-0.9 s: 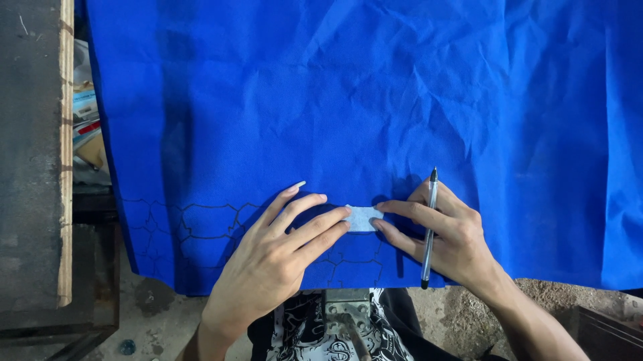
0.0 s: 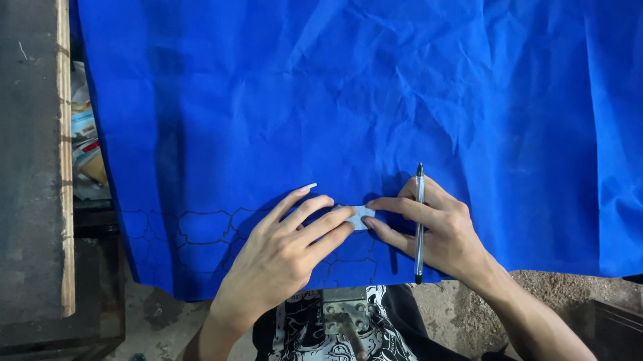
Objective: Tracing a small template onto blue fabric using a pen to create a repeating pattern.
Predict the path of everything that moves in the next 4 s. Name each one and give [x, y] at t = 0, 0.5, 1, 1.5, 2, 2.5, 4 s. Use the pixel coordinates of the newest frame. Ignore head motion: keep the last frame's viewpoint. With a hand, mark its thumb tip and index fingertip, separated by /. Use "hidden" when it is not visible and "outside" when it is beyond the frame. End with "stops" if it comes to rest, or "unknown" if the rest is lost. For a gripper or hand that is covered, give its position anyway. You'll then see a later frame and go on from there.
clear ballpoint pen with black ends: [419, 224] [420, 223] [422, 224] [455, 222] [448, 233] [444, 235] [441, 233]
left hand: [331, 230]/[351, 223] [338, 231]/[358, 221] [340, 237]/[360, 225] [342, 235]/[363, 223] [346, 235]/[367, 225] stops
right hand: [368, 221]/[370, 201] [369, 221]/[372, 201] [373, 222]/[373, 201] [418, 198]/[401, 232] [388, 225]/[393, 229] [384, 227]/[396, 230] [381, 225]/[398, 230]

